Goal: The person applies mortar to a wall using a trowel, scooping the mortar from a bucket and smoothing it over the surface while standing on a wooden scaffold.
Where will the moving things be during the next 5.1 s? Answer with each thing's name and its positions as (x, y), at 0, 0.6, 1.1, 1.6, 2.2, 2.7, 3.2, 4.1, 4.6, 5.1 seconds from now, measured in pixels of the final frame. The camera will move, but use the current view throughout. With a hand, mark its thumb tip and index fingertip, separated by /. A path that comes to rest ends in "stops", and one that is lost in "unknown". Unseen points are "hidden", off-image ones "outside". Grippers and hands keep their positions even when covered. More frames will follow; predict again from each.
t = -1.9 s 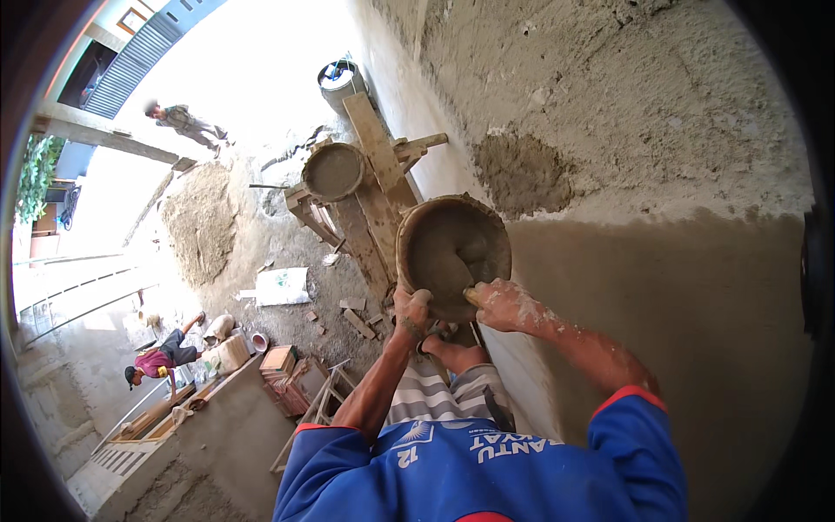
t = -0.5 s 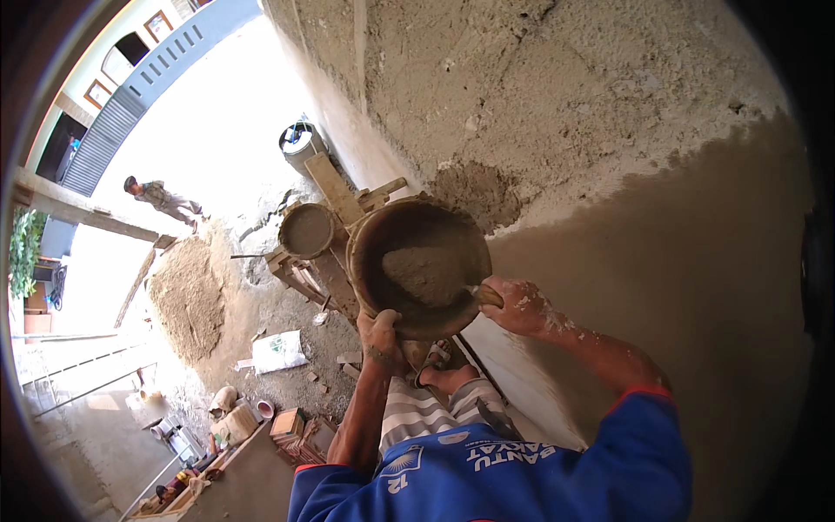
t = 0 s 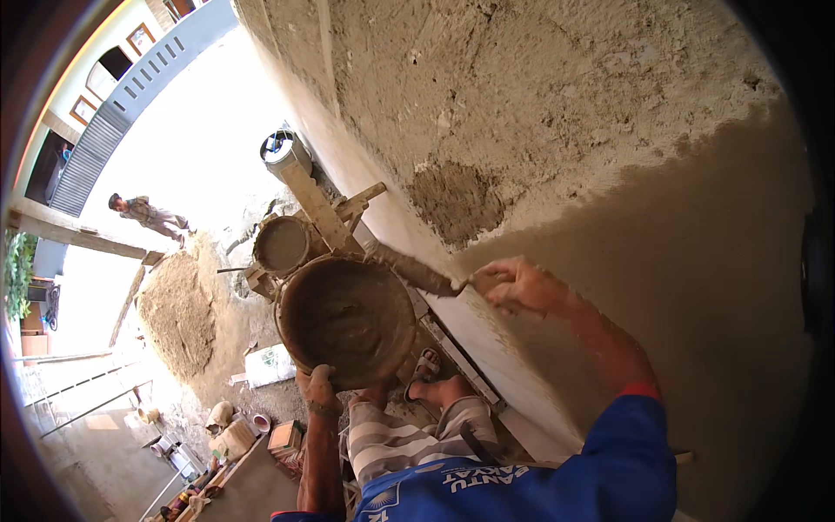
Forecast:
mortar-coated bucket: (346, 321) (421, 312) (408, 296) (379, 310) (424, 294) (372, 248) (335, 264) (394, 231) (361, 241) (406, 250)
wooden-handled trowel: (437, 281) (474, 276) (446, 318) (513, 216) (476, 279) (401, 256) (517, 143) (417, 260) (442, 232) (495, 214)
left hand: (329, 364)/(323, 348) (389, 354)/(389, 332) (375, 345)/(372, 324) (347, 358)/(344, 339) (388, 337)/(387, 314) (339, 290)/(339, 273) (307, 301)/(306, 289) (352, 275)/(353, 257) (324, 288)/(322, 260) (356, 297)/(358, 271)
right hand: (500, 290)/(492, 270) (516, 304)/(504, 282) (497, 346)/(490, 315) (582, 243)/(580, 216) (512, 297)/(498, 276) (455, 292)/(447, 261) (534, 179)/(536, 158) (463, 293)/(455, 263) (520, 234)/(514, 216) (545, 245)/(532, 217)

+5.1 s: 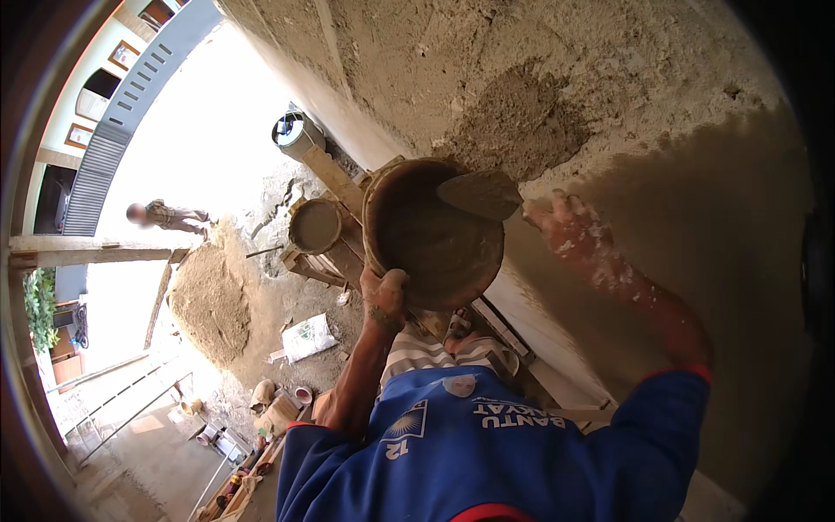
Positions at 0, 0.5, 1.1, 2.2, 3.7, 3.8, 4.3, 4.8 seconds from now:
mortar-coated bucket: (433, 234) (448, 236) (422, 233) (450, 229) (473, 235) (468, 233) (427, 223) (440, 240)
wooden-handled trowel: (502, 200) (466, 264) (511, 225) (475, 257) (486, 262) (483, 259) (510, 242) (581, 167)
left hand: (398, 276)/(396, 254) (416, 272)/(412, 245) (390, 279)/(386, 257) (410, 272)/(407, 238) (425, 266)/(420, 225) (421, 267)/(416, 225) (389, 274)/(385, 238) (397, 281)/(392, 248)
right hand: (545, 222)/(533, 201) (495, 283)/(483, 264) (585, 234)/(578, 204) (513, 276)/(501, 252) (510, 283)/(495, 261) (511, 284)/(496, 262) (591, 268)/(577, 225) (631, 209)/(620, 170)

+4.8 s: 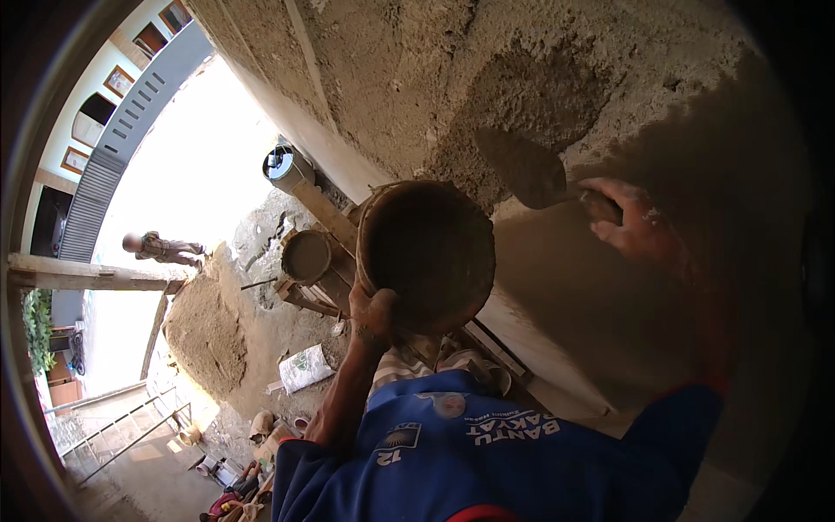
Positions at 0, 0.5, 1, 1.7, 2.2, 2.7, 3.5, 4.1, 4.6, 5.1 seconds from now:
mortar-coated bucket: (425, 257) (436, 246) (397, 230) (384, 246) (423, 232) (421, 220) (408, 231) (471, 236) (453, 227) (456, 240)
wooden-handled trowel: (545, 183) (469, 263) (427, 236) (518, 91) (468, 241) (445, 231) (567, 69) (504, 257) (492, 227) (725, 74)
left hand: (387, 294)/(383, 265) (399, 282)/(391, 241) (363, 277)/(363, 255) (354, 288)/(350, 258) (390, 266)/(384, 222) (379, 261)/(377, 231) (378, 269)/(374, 231) (426, 265)/(424, 216) (401, 272)/(401, 237) (405, 280)/(402, 237)
right hand: (594, 216)/(583, 182) (491, 281)/(478, 260) (487, 254)/(476, 226) (567, 123)/(560, 95) (501, 256)/(491, 241) (489, 253)/(479, 227) (629, 108)/(619, 77) (522, 275)/(512, 249) (558, 261)/(550, 223) (738, 125)/(739, 94)

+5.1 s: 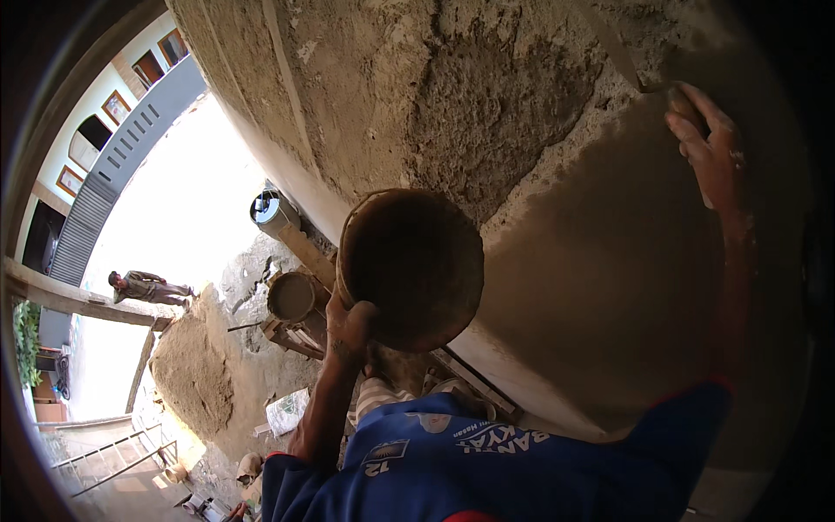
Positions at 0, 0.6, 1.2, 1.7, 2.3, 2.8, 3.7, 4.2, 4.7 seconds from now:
mortar-coated bucket: (410, 270) (438, 269) (404, 243) (376, 238) (412, 242) (415, 243) (427, 243) (428, 252) (425, 235)
wooden-handled trowel: (637, 78) (478, 264) (433, 240) (521, 34) (472, 220) (435, 274) (682, 14) (475, 237) (449, 266)
left hand: (366, 306)/(363, 270) (398, 297)/(394, 248) (357, 284)/(356, 250) (331, 287)/(332, 256) (370, 282)/(368, 225) (369, 276)/(367, 232) (358, 288)/(357, 247) (389, 282)/(385, 228) (378, 270)/(372, 222)
right hand: (652, 121)/(656, 93) (505, 286)/(499, 273) (488, 261)/(477, 230) (552, 46)/(554, 25) (499, 232)/(497, 221) (465, 281)/(451, 263) (689, 49)/(684, 28) (512, 252)/(501, 240) (473, 275)/(461, 254)

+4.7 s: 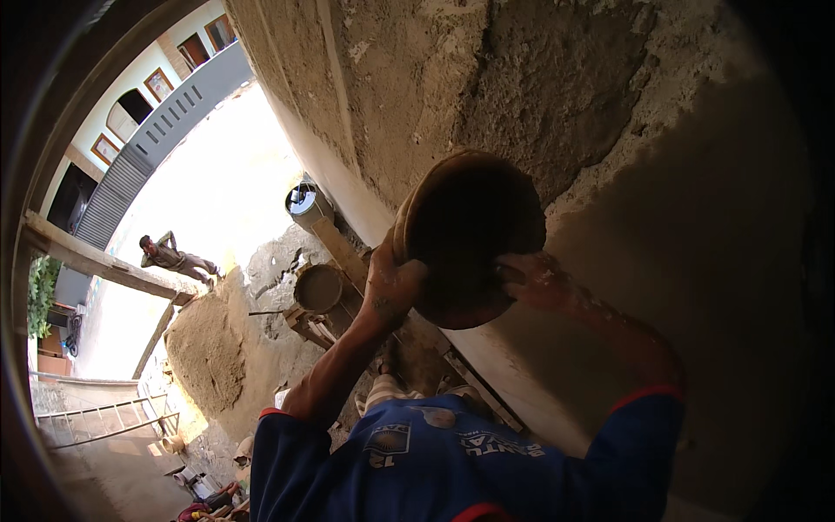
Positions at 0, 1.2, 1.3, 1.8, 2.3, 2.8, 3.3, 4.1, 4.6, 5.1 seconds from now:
mortar-coated bucket: (468, 239) (448, 240) (455, 244) (476, 237) (465, 203) (487, 260) (494, 272) (471, 219) (379, 223) (458, 223)
wooden-handled trowel: (487, 273) (526, 214) (522, 215) (495, 271) (540, 195) hidden (542, 254) (496, 229) (505, 10) (561, 179)
left hand: (421, 267)/(419, 220) (397, 267)/(400, 220) (403, 268)/(407, 218) (433, 258)/(428, 205) (402, 246)/(402, 199) (440, 297)/(435, 255) (456, 300)/(447, 248) (412, 263)/(402, 215) (357, 270)/(349, 225) (405, 268)/(397, 221)
right hand: (508, 284)/(499, 263) (561, 234)/(549, 202) (556, 237)/(545, 210) (502, 284)/(492, 266) (607, 247)/(601, 203) unknown

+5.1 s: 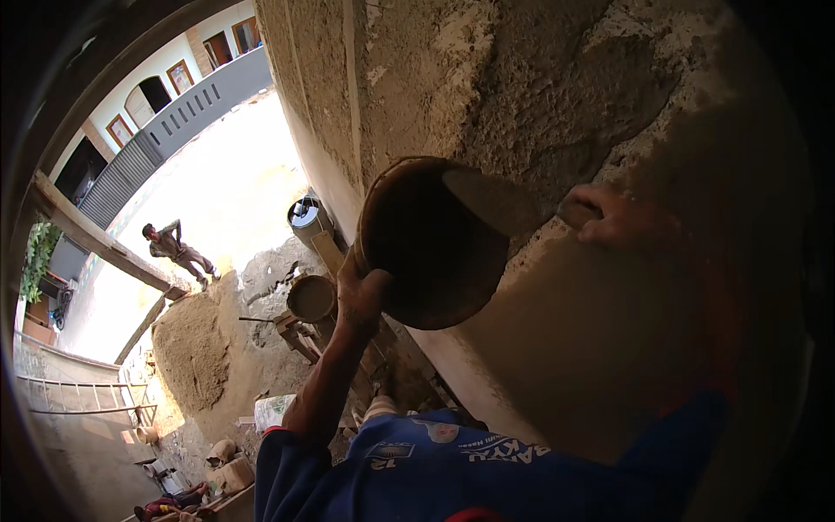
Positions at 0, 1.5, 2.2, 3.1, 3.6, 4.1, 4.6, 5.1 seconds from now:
mortar-coated bucket: (432, 243) (427, 266) (449, 256) (447, 239) (453, 280) (432, 284) (416, 289) (426, 288)
wooden-handled trowel: (524, 207) (479, 240) (472, 283) (644, 84) (554, 244) (463, 287) (445, 292) (446, 306)
left hand: (382, 278)/(379, 238) (387, 303)/(378, 262) (405, 291)/(394, 247) (381, 292)/(380, 245) (398, 326)/(387, 288) (396, 334)/(380, 298) (375, 332)/(365, 295) (384, 326)/(374, 290)
right hand: (576, 227)/(568, 198) (499, 259)/(488, 238) (472, 296)/(466, 275) (701, 116)/(697, 94) (598, 262)/(593, 221) (478, 306)/(470, 282) (469, 298)/(453, 281) (478, 311)/(459, 297)

